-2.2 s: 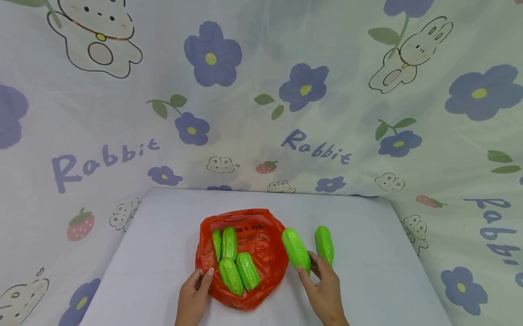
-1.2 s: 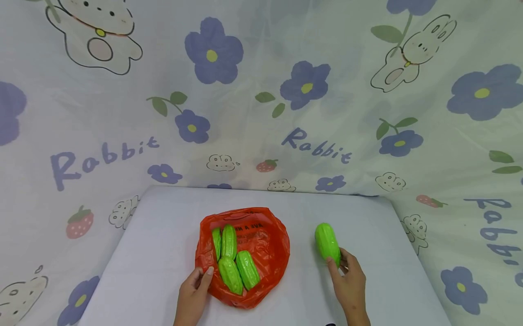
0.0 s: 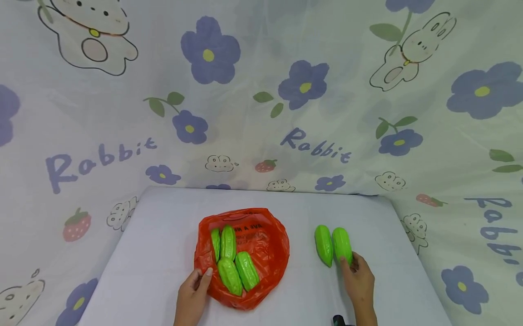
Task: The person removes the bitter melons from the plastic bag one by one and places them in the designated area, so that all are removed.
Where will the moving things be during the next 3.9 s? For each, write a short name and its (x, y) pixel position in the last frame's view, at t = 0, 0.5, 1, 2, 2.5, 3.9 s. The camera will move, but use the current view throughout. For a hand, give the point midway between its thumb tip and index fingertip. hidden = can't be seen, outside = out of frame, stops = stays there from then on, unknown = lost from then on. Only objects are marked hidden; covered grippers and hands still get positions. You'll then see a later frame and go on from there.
right hand: (342, 257) (341, 256) (339, 256) (340, 257) (342, 257) (336, 240)

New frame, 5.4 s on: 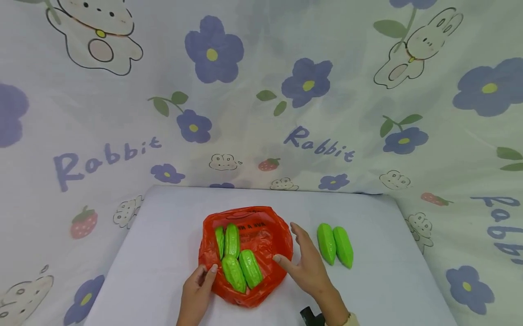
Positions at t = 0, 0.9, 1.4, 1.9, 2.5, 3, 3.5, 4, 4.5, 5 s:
right hand: (273, 240) (247, 255) (246, 264) (244, 269) (243, 275) (244, 275) (243, 276) (243, 277) (244, 276) (245, 273)

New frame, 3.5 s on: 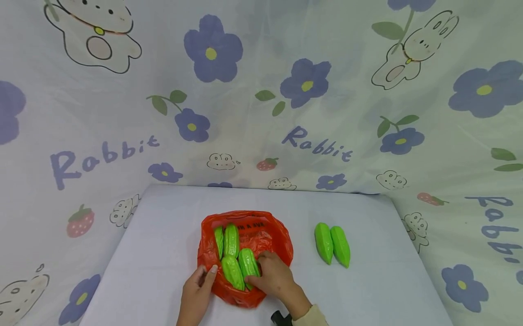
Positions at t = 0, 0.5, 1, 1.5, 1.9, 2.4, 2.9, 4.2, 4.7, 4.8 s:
green bitter melon: (249, 267) (248, 267) (249, 265) (250, 262) (251, 259) (250, 256) (251, 253) (258, 251) (263, 251) (265, 251)
right hand: (241, 275) (241, 277) (242, 275) (243, 272) (242, 268) (242, 264) (242, 257) (252, 257) (256, 257) (258, 257)

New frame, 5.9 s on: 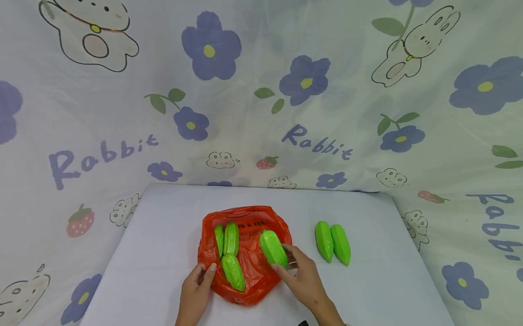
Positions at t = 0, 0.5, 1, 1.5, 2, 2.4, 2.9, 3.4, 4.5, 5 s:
green bitter melon: (274, 250) (278, 250) (287, 248) (295, 247) (304, 246) (313, 247) (320, 246) (327, 246) (345, 248) (350, 247)
right hand: (267, 257) (271, 256) (279, 255) (289, 254) (298, 252) (307, 252) (315, 254) (322, 255) (340, 254) (345, 254)

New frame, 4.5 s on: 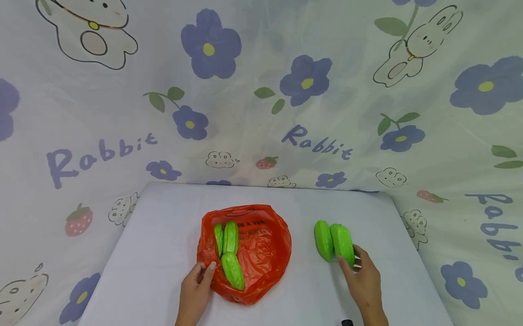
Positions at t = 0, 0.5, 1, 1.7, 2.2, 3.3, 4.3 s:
green bitter melon: (345, 247) (349, 247) (351, 246) stops
right hand: (339, 253) (344, 253) (347, 252) (352, 251) stops

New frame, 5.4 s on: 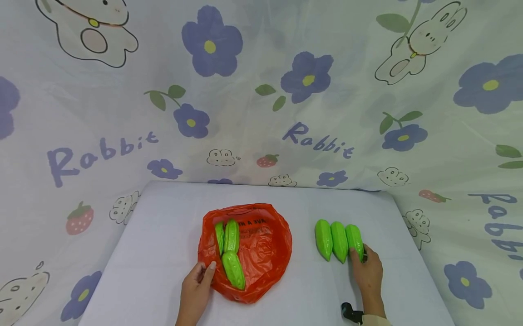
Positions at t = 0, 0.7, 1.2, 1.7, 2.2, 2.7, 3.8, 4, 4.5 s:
right hand: (353, 250) (353, 250) (356, 249) (359, 244) (356, 235) (345, 236) (306, 238) (298, 239) (275, 242)

